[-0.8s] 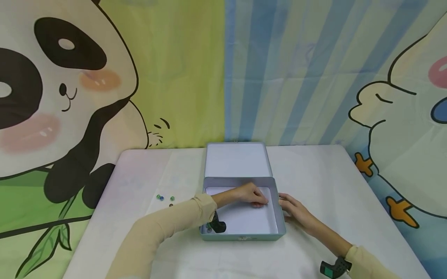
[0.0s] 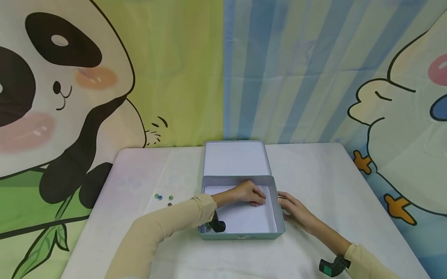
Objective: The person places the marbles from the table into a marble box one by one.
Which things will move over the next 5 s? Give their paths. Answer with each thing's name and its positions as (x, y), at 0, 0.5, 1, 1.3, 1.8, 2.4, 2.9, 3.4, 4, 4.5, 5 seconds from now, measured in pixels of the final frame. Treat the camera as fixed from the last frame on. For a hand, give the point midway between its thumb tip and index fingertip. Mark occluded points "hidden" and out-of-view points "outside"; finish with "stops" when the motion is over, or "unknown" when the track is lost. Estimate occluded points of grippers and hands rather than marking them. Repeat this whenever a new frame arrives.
teal green glass marble: (156, 196) (156, 196) (156, 196) (156, 196) (157, 196) (165, 188) (185, 186) hidden hidden hidden hidden
left hand: (264, 202) (236, 183) (159, 187) (154, 194) (154, 198) (161, 190) (183, 189) (245, 185) (264, 201) (262, 206) (262, 206)

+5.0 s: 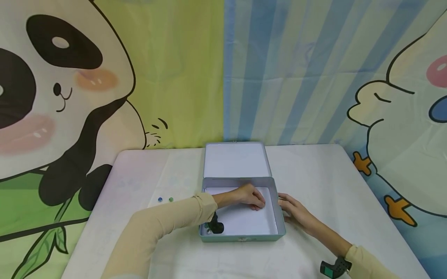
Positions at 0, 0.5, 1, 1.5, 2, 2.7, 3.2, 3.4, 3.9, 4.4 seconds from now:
left hand: (263, 208) (254, 194) (190, 184) (161, 206) (169, 210) (172, 207) (183, 198) (188, 195) (198, 185) (230, 188)

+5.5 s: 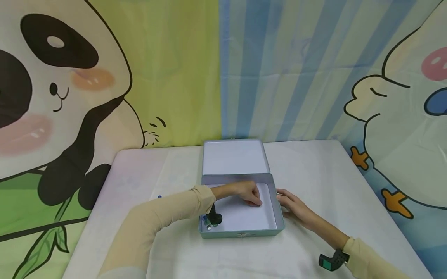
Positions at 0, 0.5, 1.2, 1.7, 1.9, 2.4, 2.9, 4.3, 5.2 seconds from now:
blue glass marble: (159, 197) (159, 197) (159, 197) (159, 197) (159, 197) (160, 197) (166, 191) (248, 190) hidden
left hand: (257, 206) (258, 204) (198, 183) (154, 190) (154, 194) (158, 201) (163, 193) (247, 191) (260, 203)

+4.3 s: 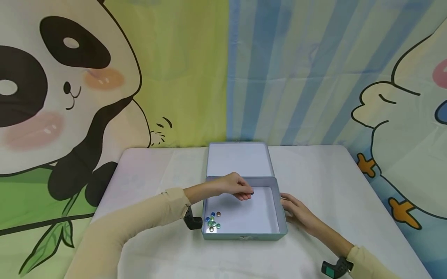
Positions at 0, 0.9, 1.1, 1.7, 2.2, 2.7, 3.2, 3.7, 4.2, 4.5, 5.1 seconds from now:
blue glass marble: (252, 193) hidden hidden (259, 203) (259, 203) (259, 203) (259, 203) (259, 203) (259, 203) (259, 203) hidden
green glass marble: (174, 197) (174, 197) (174, 197) (174, 197) (174, 197) (174, 197) (175, 196) (186, 186) (207, 184) (225, 184) hidden
left hand: (250, 194) (264, 206) (264, 206) (256, 185) (180, 181) (168, 194) (173, 198) (184, 190) (206, 189) (223, 187) (257, 194)

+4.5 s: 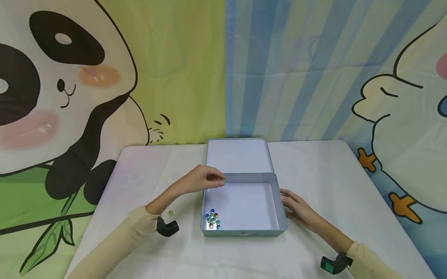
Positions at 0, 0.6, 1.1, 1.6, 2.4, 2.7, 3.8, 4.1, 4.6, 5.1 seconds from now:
green glass marble: (224, 181) hidden hidden hidden (237, 216) stops
yellow glass marble: (170, 212) (170, 212) (170, 212) (170, 212) (170, 212) (170, 212) (172, 211) (180, 208) (194, 200) (209, 192)
left hand: (222, 185) (257, 190) (265, 200) (266, 201) (233, 182) (186, 188) (171, 215) (174, 214) (181, 208) (207, 196)

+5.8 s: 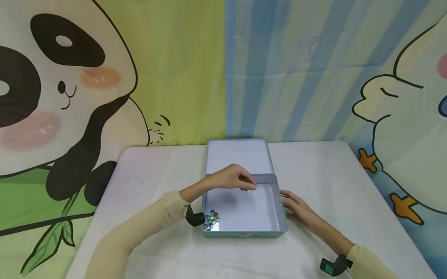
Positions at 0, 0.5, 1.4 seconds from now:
left hand: (253, 190) (263, 205) (267, 206)

